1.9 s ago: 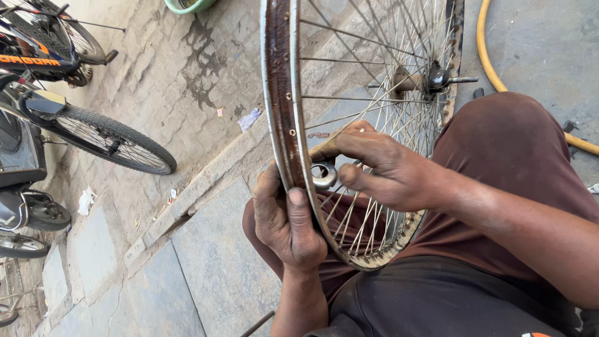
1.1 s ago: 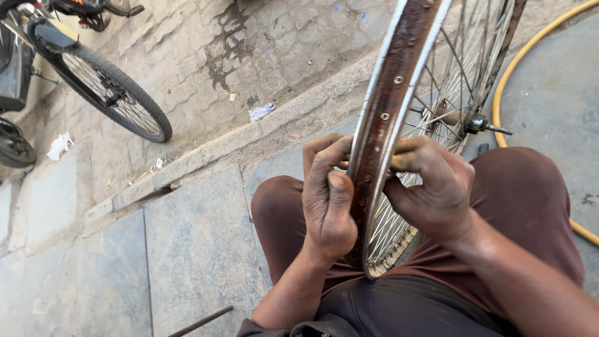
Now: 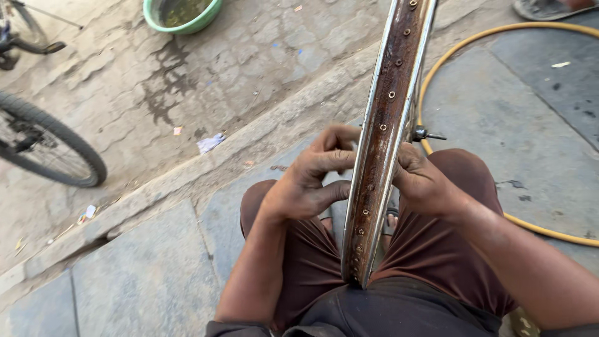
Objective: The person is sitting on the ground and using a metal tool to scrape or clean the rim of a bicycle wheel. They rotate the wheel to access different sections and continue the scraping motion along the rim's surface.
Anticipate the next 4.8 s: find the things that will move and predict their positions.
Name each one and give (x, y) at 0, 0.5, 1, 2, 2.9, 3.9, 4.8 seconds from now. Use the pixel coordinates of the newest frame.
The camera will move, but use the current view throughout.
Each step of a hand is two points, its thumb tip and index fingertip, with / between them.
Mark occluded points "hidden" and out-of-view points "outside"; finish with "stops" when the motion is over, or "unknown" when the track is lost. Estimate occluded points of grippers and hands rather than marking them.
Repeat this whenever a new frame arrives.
rusty spoked bicycle wheel without tyre: (388, 126) (385, 136) (396, 125) (389, 118) (399, 117) (397, 121) (392, 125)
small round metal spoke key: hidden hidden hidden (394, 175) (402, 175) (371, 184) (370, 180)
left hand: (356, 195)/(367, 164) (350, 209)/(368, 177) (365, 196)/(381, 171) (360, 183)/(360, 155) (351, 181)/(338, 152) (350, 197)/(328, 162) (350, 197)/(327, 165)
right hand: (379, 164)/(360, 167) (384, 181)/(368, 175) (380, 200)/(378, 176) (398, 183)/(392, 178) (407, 174)/(394, 165) (375, 204)/(378, 172) (381, 168)/(366, 184)

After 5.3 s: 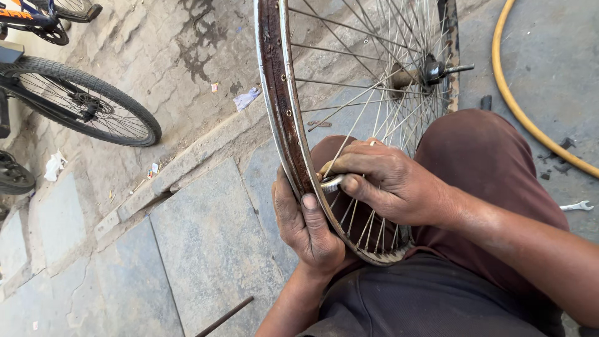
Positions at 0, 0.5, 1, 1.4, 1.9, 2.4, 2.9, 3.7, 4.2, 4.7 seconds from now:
rusty spoked bicycle wheel without tyre: (363, 105) (369, 107) (362, 98) (382, 98) (387, 88) (381, 99) (383, 104) (385, 109) (389, 106) (381, 103)
small round metal spoke key: (331, 183) (340, 189) (331, 166) (329, 152) (329, 158) (324, 159) (316, 159) (317, 166) (328, 168) (326, 171)
left hand: (307, 199)/(285, 164) (314, 199)/(291, 163) (304, 180)/(282, 144) (292, 154)/(275, 115) (291, 160)/(275, 121) (280, 165)/(264, 129) (279, 163)/(263, 127) (282, 174)/(266, 139) (295, 171)/(279, 133) (297, 164)/(284, 127)
right hand: (341, 187)/(329, 175) (334, 166)/(355, 185) (340, 175)/(325, 165) (325, 171)/(325, 135) (324, 187)/(324, 150) (323, 182)/(334, 148) (322, 178)/(326, 143) (318, 177)/(327, 159) (330, 172)/(324, 152) (317, 141)/(320, 166)

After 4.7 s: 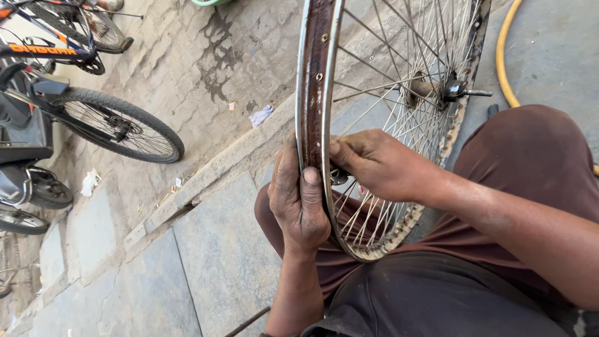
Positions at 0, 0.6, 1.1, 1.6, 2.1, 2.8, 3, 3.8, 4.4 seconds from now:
rusty spoked bicycle wheel without tyre: (388, 108) (396, 89) (386, 89) (384, 91) (375, 94) (402, 98) (403, 97) (402, 105) (390, 92)
small round metal spoke key: (337, 174) (340, 170) (365, 143) (391, 146) (392, 147) (393, 141) (438, 122) (412, 138) (406, 155)
left hand: (309, 168)/(296, 133) (322, 168)/(316, 160) (333, 162)/(329, 151) (333, 164)/(326, 145) (320, 144)/(318, 139) (282, 156)/(269, 132) (317, 182)/(302, 135) (322, 160)/(313, 133) (286, 100)/(279, 80)
right hand: (328, 146)/(331, 171) (337, 197)/(341, 172) (353, 170)/(360, 154) (401, 159)/(390, 149) (388, 170)/(386, 153) (391, 158)/(397, 146) (431, 136)/(435, 127) (403, 153)/(414, 144) (403, 160)/(412, 157)

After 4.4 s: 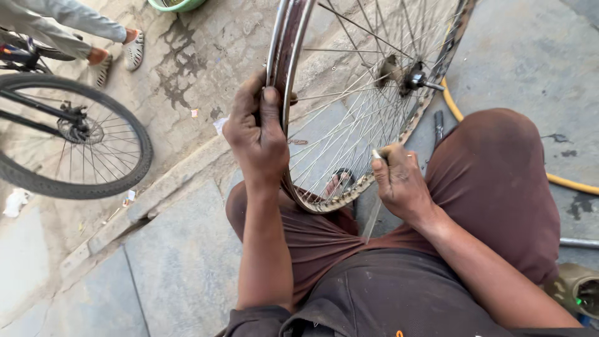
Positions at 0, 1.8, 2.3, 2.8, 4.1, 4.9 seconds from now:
rusty spoked bicycle wheel without tyre: (370, 89) hidden hidden (301, 80) (370, 15) (365, 33)
left hand: (271, 88)/(265, 69) (236, 157)/(202, 109) (274, 155)/(248, 108) (265, 118)/(256, 89) (281, 102)/(273, 83) (269, 104)/(268, 81)

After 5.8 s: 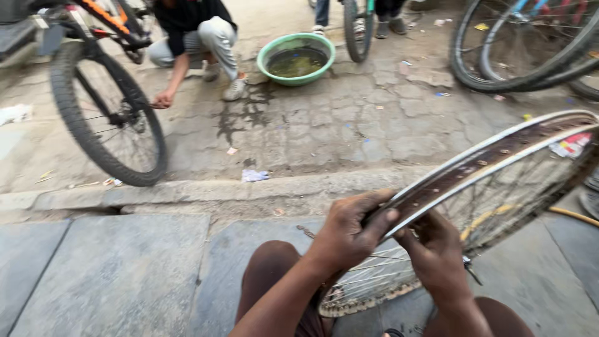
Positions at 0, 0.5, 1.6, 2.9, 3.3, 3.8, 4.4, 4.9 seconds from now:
rusty spoked bicycle wheel without tyre: (463, 208) (458, 216) (467, 200) (477, 200) (480, 197) (480, 200) (481, 201) (464, 197)
left hand: (392, 212)/(396, 193) (389, 221)/(394, 202) (391, 212)/(394, 195) (398, 211)/(401, 193) (400, 213)/(403, 195) (402, 218)/(407, 198) (402, 221)/(407, 200) (387, 203)/(389, 183)
right hand: (394, 227)/(395, 210) (404, 230)/(390, 222) (399, 228)/(403, 223) (408, 226)/(413, 213) (407, 223)/(416, 211) (409, 226)/(426, 234) (419, 233)/(418, 215) (406, 232)/(408, 219)

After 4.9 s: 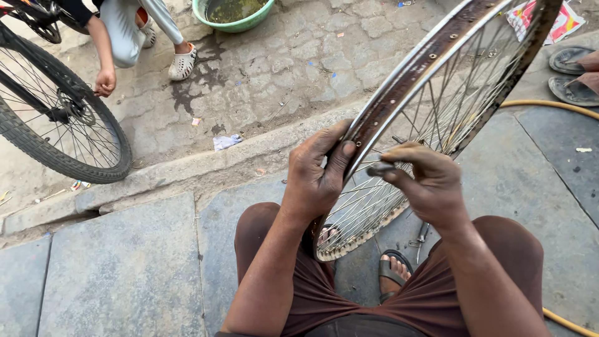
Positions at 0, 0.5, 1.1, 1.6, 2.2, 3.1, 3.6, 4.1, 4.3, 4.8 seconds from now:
rusty spoked bicycle wheel without tyre: (435, 117) (444, 119) (453, 124) (385, 157) (391, 136) (428, 107) (412, 117) (429, 115) (434, 118) (443, 125)
small round metal spoke key: (380, 168) (375, 161) (367, 168) (380, 160) (378, 166) (375, 174) (343, 162) (368, 165) (374, 167) (379, 165)
left hand: (354, 143)/(353, 120) (356, 144)/(350, 121) (360, 145)/(357, 121) (375, 140)/(365, 142) (395, 152)/(362, 138) (362, 161)/(341, 150) (342, 163)/(323, 142) (382, 169)/(354, 141) (370, 153)/(365, 127) (358, 146)/(359, 128)
right hand: (382, 169)/(382, 155) (379, 161)/(386, 148) (364, 178)/(367, 161) (377, 167)/(384, 156) (380, 165)/(397, 167) (355, 165)/(360, 161) (346, 179)/(346, 159) (373, 170)/(376, 154) (376, 170)/(383, 158) (376, 176)/(388, 167)

